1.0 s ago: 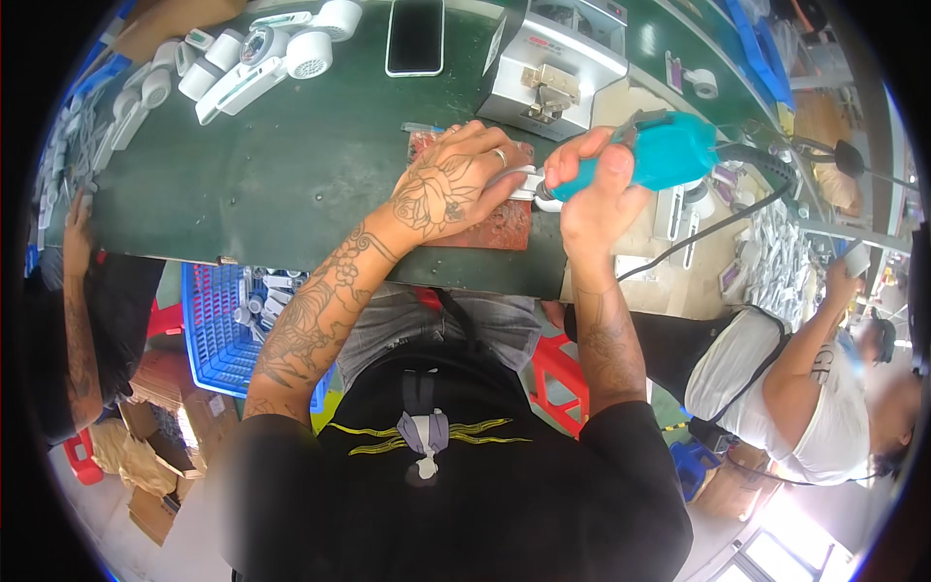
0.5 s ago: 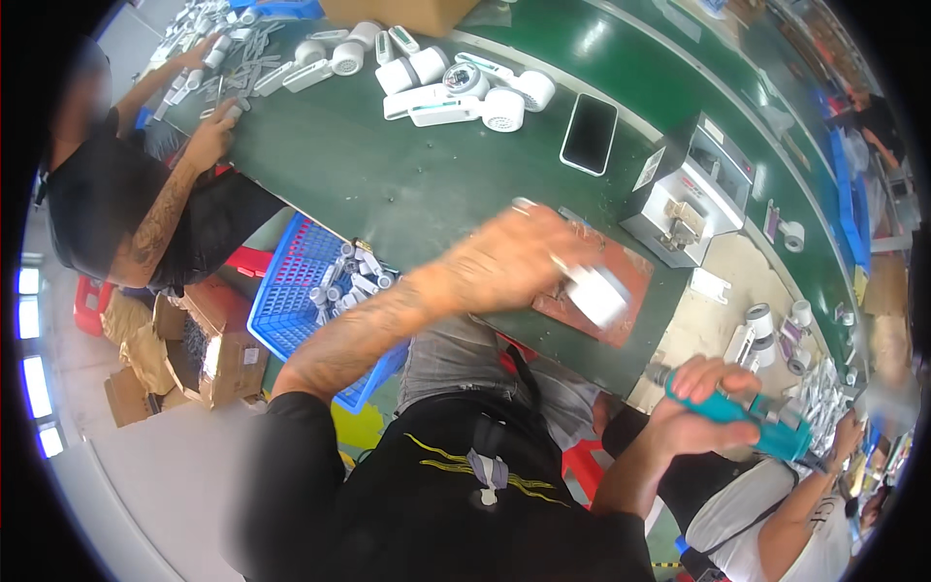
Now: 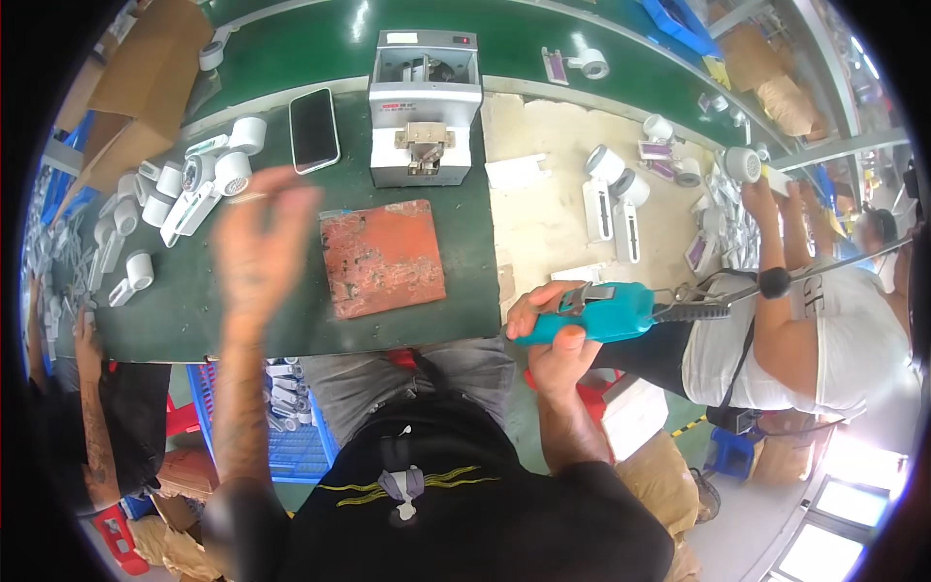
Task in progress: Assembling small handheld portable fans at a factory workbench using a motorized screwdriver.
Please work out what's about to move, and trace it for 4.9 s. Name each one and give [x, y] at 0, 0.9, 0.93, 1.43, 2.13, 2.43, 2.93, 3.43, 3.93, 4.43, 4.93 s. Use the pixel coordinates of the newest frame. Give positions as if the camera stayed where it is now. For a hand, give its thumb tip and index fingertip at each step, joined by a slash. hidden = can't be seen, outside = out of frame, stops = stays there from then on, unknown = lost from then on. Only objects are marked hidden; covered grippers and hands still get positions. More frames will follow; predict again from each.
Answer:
teal electric screwdriver: [596, 316] [576, 291] [574, 282] [482, 81] [486, 129] [481, 134] [499, 93] [486, 109] [489, 162] [517, 184] [569, 295]
white handheld fan: [601, 186] [461, 228] [447, 232] [415, 237] [406, 239] [402, 240] [400, 237] [394, 242] [375, 245] [395, 256] [205, 319]
left hand: [306, 207]/[297, 184] [448, 242]/[444, 221] [435, 247]/[431, 225] [414, 238]/[420, 218] [412, 235]/[415, 217] [414, 236]/[417, 218] [413, 233]/[416, 218] [412, 236]/[415, 221] [407, 235]/[411, 216] [425, 256]/[423, 227] [241, 310]/[236, 290]
right hand: [575, 342]/[534, 291] [560, 313]/[522, 274] [561, 304]/[519, 267] [445, 69]/[430, 82] [451, 124]/[433, 136] [446, 132]/[432, 153] [453, 80]/[433, 94] [444, 104]/[429, 122] [458, 163]/[437, 172] [516, 175]/[482, 173] [595, 305]/[534, 270]

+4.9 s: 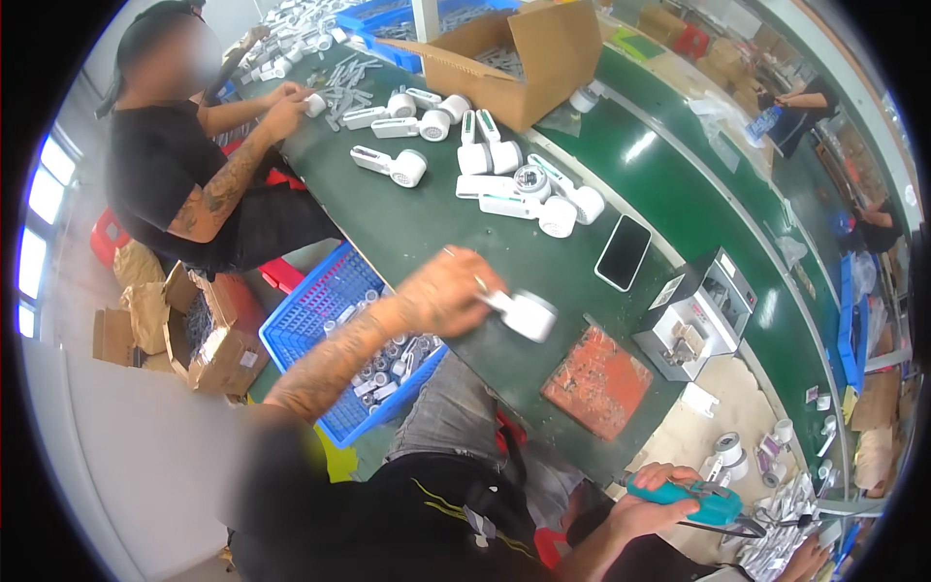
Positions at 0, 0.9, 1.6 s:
teal electric screwdriver: [687, 499] [663, 546] [688, 505]
white handheld fan: [512, 308] [477, 229] [477, 229]
white handheld fan: [723, 460] [720, 463] [687, 421]
left hand: [483, 307]/[499, 295] [716, 489]/[705, 460] [663, 421]/[667, 405]
right hand: [698, 513]/[679, 471] [644, 542]/[652, 512] [685, 508]/[673, 476]

